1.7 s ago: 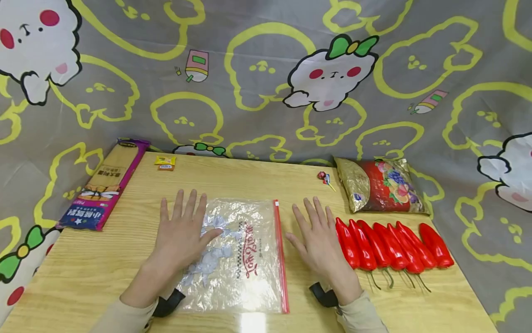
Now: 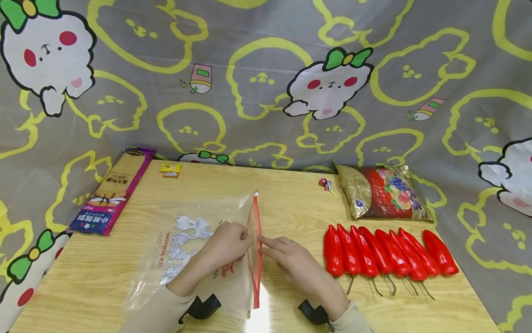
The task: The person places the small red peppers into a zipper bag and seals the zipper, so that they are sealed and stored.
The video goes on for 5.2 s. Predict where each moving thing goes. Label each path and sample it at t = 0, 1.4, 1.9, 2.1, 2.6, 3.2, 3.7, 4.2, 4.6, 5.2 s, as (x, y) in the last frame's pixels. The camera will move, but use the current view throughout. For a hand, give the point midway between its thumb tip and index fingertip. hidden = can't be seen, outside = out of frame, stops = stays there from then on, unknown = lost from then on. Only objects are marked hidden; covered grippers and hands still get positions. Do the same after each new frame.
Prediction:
small red pepper: (333, 251) (333, 251) (333, 251) (333, 251) (322, 250) (308, 248) (249, 246) (240, 244) (190, 248) (187, 247)
left hand: (254, 242) (242, 236) stops
right hand: (275, 253) (266, 262) (287, 252) (316, 252) (347, 283) (351, 262) (292, 249) (270, 244) (256, 241) (268, 240)

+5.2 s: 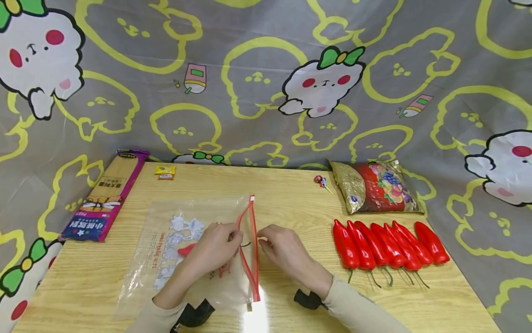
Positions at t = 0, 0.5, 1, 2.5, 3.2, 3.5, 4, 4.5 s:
small red pepper: (345, 245) (340, 238) (338, 242) (225, 267) (220, 269) stops
small red pepper: (362, 245) (362, 245) (362, 245) (362, 245) (362, 245) (362, 245) (353, 237) (354, 241)
right hand: (269, 238) (350, 239) (350, 251) (250, 254) (247, 256) (270, 248) (362, 241) (367, 252)

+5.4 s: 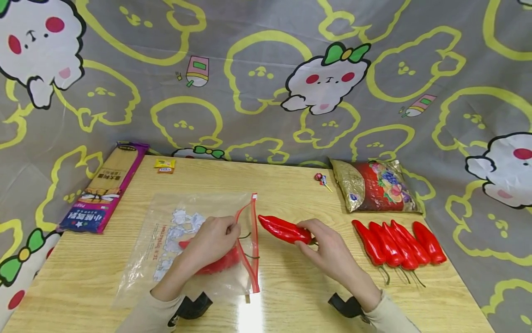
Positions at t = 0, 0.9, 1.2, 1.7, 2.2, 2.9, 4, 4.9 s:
small red pepper: (285, 230) (244, 222) (224, 217) (212, 217) (206, 218) stops
small red pepper: (370, 242) (370, 242) (370, 242) (370, 242) (370, 242) (365, 239) (280, 248) (228, 271)
right hand: (305, 234) (258, 226) (252, 224) (248, 226) (294, 226) (379, 246) (304, 247) (257, 264)

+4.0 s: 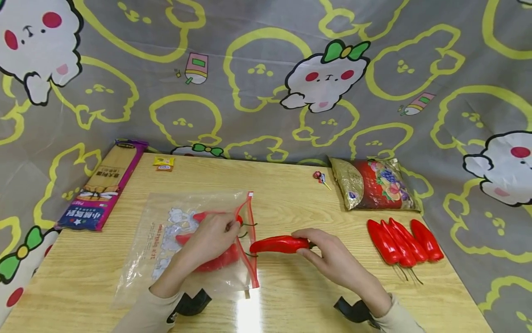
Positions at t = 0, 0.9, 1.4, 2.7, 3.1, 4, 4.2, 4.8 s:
small red pepper: (279, 245) (227, 268) (216, 274) stops
small red pepper: (384, 241) (384, 241) (384, 241) (378, 235) (376, 236) (269, 238) (258, 238) (240, 229)
right hand: (303, 245) (256, 262) (250, 268) (392, 243) (390, 247) (286, 241) (274, 240) (253, 231)

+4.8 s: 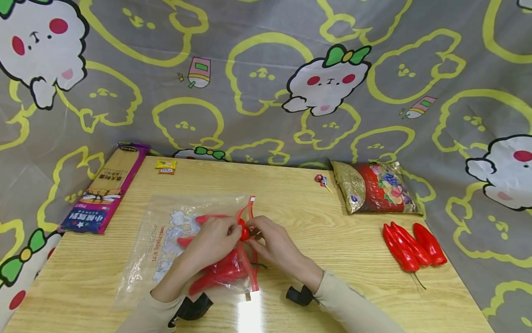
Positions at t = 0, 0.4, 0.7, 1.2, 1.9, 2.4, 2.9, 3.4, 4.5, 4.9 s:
small red pepper: (401, 249) (401, 249) (401, 249) (401, 249) (394, 241) (394, 242) (342, 228) (262, 248) (235, 249) hidden
right hand: (255, 234) (252, 233) (250, 233) (300, 230) (406, 248) (408, 250) (351, 231) (279, 247) (248, 246) (262, 243)

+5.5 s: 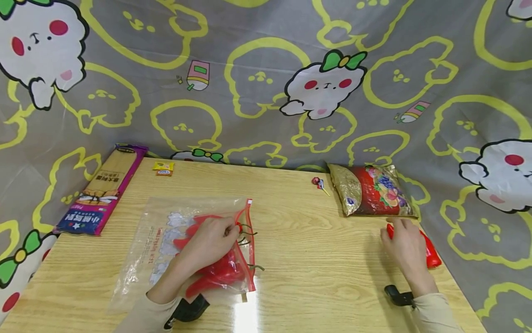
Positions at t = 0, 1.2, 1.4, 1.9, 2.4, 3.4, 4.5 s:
small red pepper: (391, 231) (391, 234) (361, 226) (279, 240) (249, 238) (198, 221) (195, 223)
small red pepper: (431, 252) (431, 252) (431, 252) (431, 252) (431, 252) (431, 252) (413, 232)
right hand: (391, 224) (398, 237) (368, 227) (290, 241) (257, 239) (245, 232) (416, 227)

